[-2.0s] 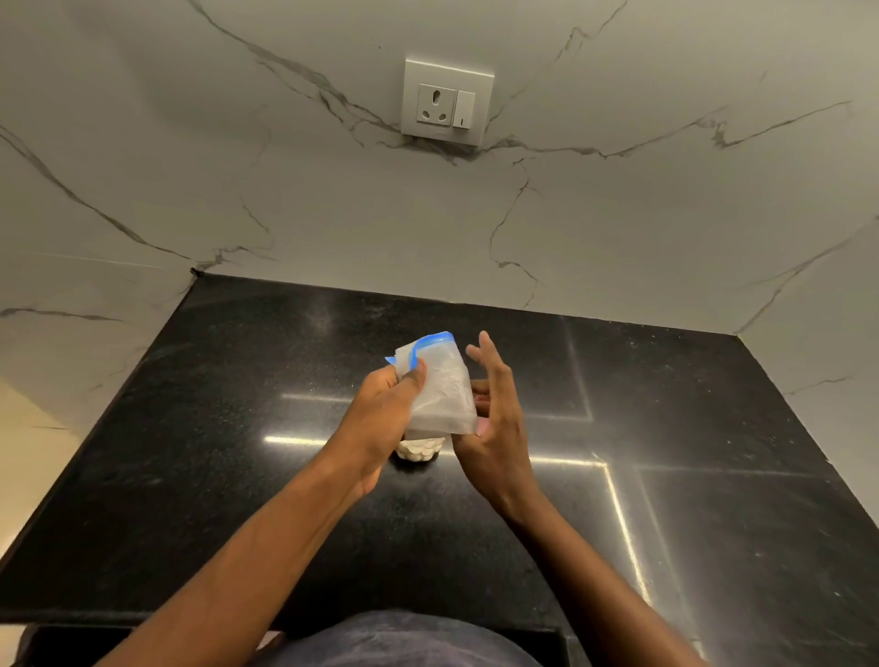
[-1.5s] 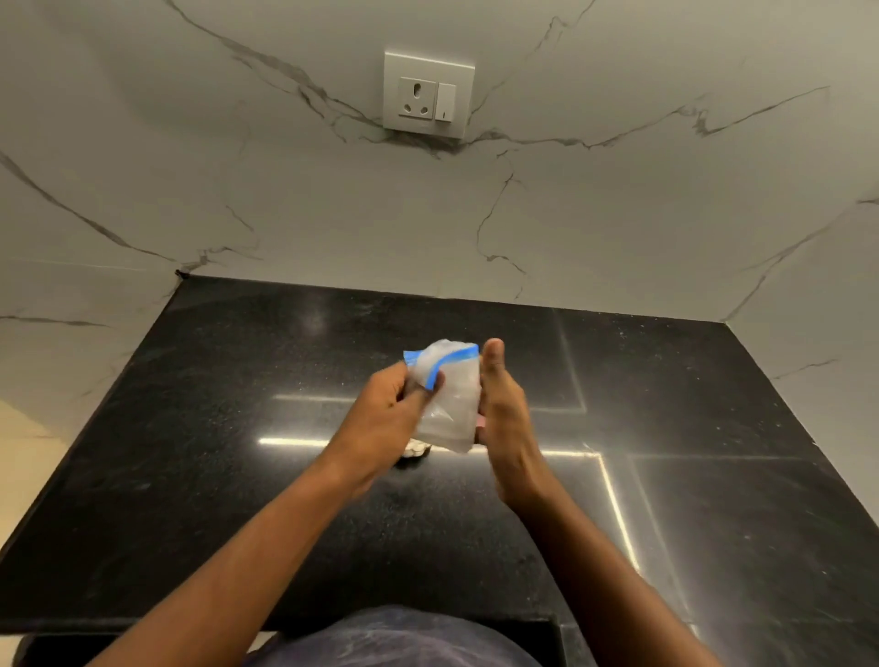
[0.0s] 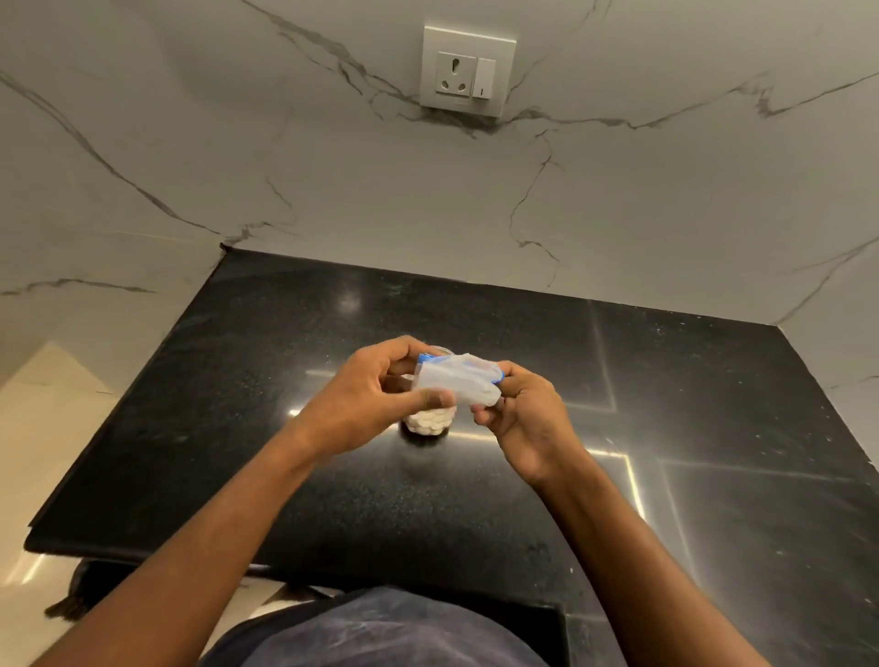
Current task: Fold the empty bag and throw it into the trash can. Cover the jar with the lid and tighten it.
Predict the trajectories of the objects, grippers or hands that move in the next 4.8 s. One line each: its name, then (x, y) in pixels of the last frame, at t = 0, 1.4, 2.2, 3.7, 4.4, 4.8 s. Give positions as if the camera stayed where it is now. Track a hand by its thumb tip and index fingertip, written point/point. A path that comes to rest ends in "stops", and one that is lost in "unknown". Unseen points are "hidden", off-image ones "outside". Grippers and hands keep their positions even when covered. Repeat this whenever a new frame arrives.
clear plastic bag with blue zip: (457, 380) outside (126, 575) (1, 637) hidden hidden
clear plastic jar with white contents: (430, 415) (430, 415) (430, 415) (430, 415) (431, 384) (431, 385)
red round jar lid: (496, 406) (496, 406) (496, 406) (496, 406) (490, 398) (481, 347)
left hand: (450, 402)/(448, 360) outside (23, 638)/(29, 633) (300, 502)/(303, 456) (447, 423)/(422, 369) (448, 418)/(422, 372)
right hand: (483, 398)/(465, 382) outside (127, 582)/(143, 586) (413, 488)/(423, 476) (483, 417)/(484, 379) (459, 355)/(498, 326)

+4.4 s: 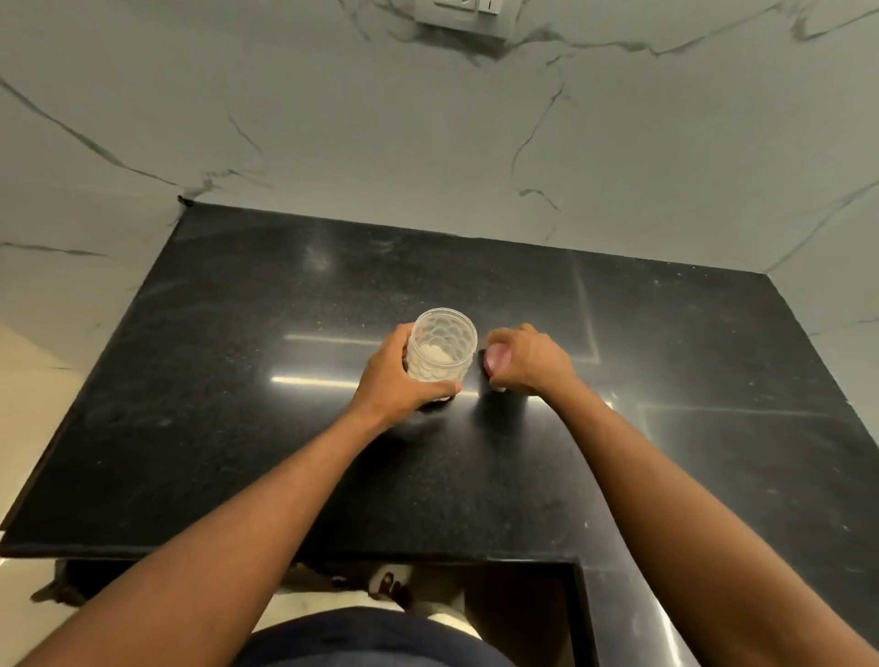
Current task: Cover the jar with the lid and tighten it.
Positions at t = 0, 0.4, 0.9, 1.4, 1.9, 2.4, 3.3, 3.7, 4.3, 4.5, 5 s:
clear plastic jar with white contents: (441, 351) (441, 352) (435, 366) (435, 369) (425, 363) (433, 368) (423, 365) (429, 368) (429, 366) (427, 366) (429, 352)
red round jar lid: (497, 360) (499, 309) (445, 331) (441, 335) (436, 337) (444, 338) (435, 341) (437, 335) (437, 332) (436, 331) (435, 317)
left hand: (461, 390)/(430, 335) (462, 385)/(430, 338) (463, 386)/(427, 336) (462, 388)/(426, 334) (460, 386)/(426, 337) (461, 389)/(425, 337) (459, 387)/(423, 337) (461, 384)/(422, 333) (461, 385)/(420, 348) (460, 386)/(422, 345) (438, 366)/(417, 311)
right hand: (492, 381)/(490, 340) (478, 320)/(517, 286) (428, 363)/(445, 308) (409, 321)/(480, 331) (442, 377)/(403, 336) (447, 290)/(476, 307) (426, 373)/(404, 308) (397, 320)/(466, 336) (407, 351)/(468, 334) (404, 347)/(468, 332) (422, 359)/(447, 311)

